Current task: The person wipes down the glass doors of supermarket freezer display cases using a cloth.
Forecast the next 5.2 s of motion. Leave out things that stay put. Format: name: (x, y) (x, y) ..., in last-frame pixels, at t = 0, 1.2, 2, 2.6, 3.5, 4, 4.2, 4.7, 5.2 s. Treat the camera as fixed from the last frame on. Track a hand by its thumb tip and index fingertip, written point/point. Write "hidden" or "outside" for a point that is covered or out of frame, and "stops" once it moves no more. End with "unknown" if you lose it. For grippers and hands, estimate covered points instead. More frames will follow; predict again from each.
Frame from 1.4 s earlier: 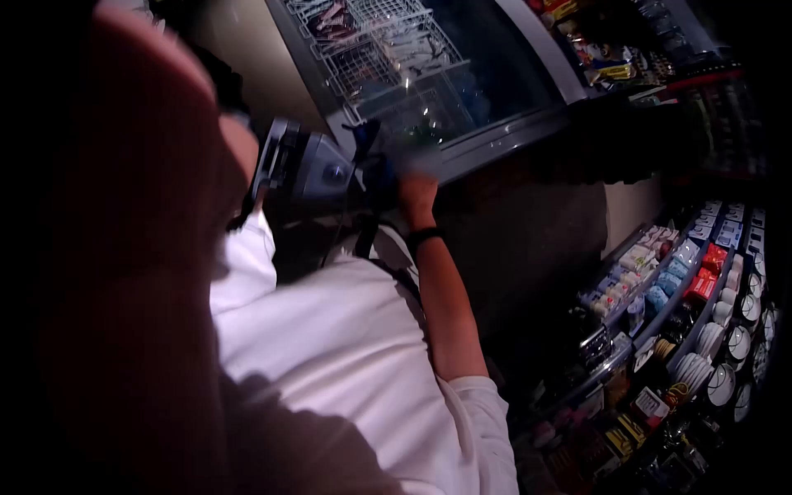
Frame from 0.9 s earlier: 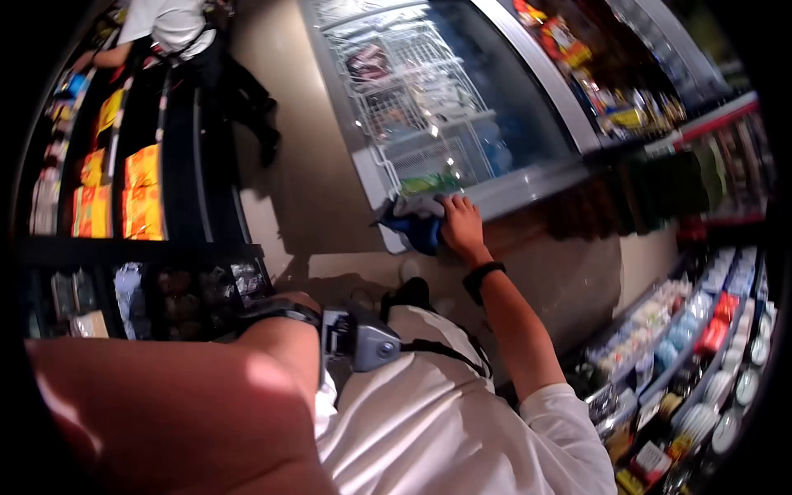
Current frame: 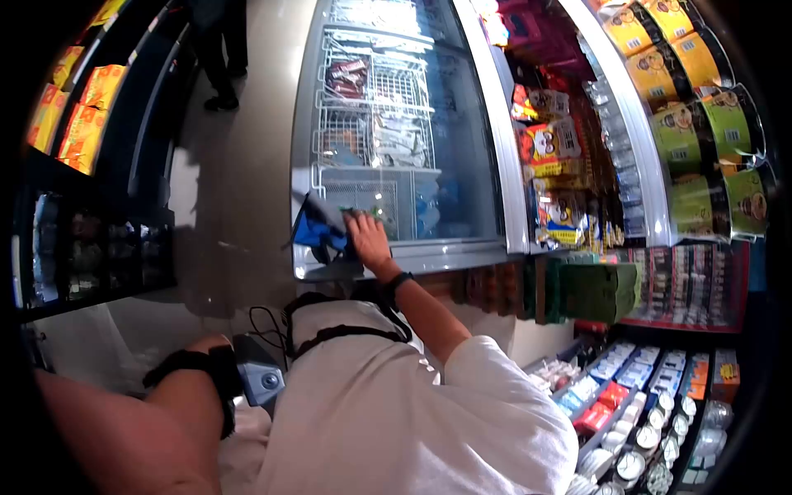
blue and gray cleaning cloth: (327, 231) (407, 216) (440, 208) (352, 225) (291, 239) (292, 221) (296, 202) (308, 139) (348, 135)
right hand: (357, 231)/(349, 215) (405, 227)/(413, 216) (445, 210)/(447, 193) (350, 233)/(338, 213) (287, 250)/(291, 222) (290, 224)/(306, 206) (280, 203)/(297, 182) (291, 135)/(304, 118) (339, 137)/(359, 126)

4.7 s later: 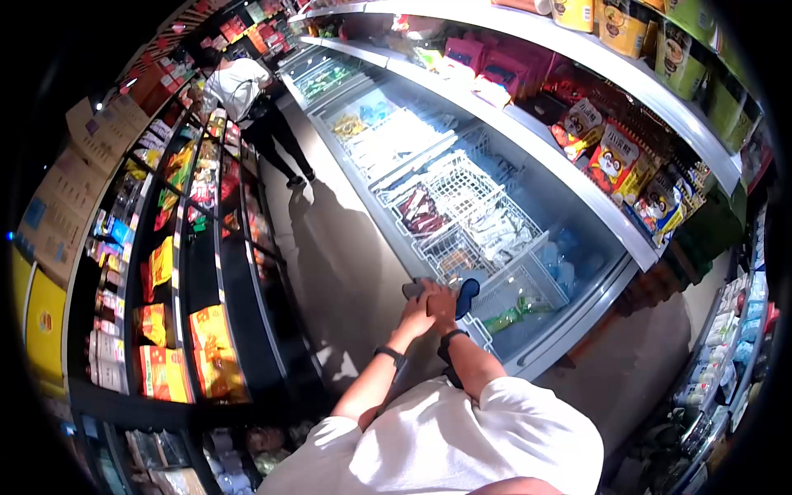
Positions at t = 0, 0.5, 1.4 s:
blue and gray cleaning cloth: (441, 295) (469, 271) (497, 309)
left hand: (439, 315)/(431, 291) (473, 294)/(471, 264) (496, 334)/(509, 317)
right hand: (424, 299)/(425, 280) (464, 278)/(473, 260) (484, 331)/(499, 310)

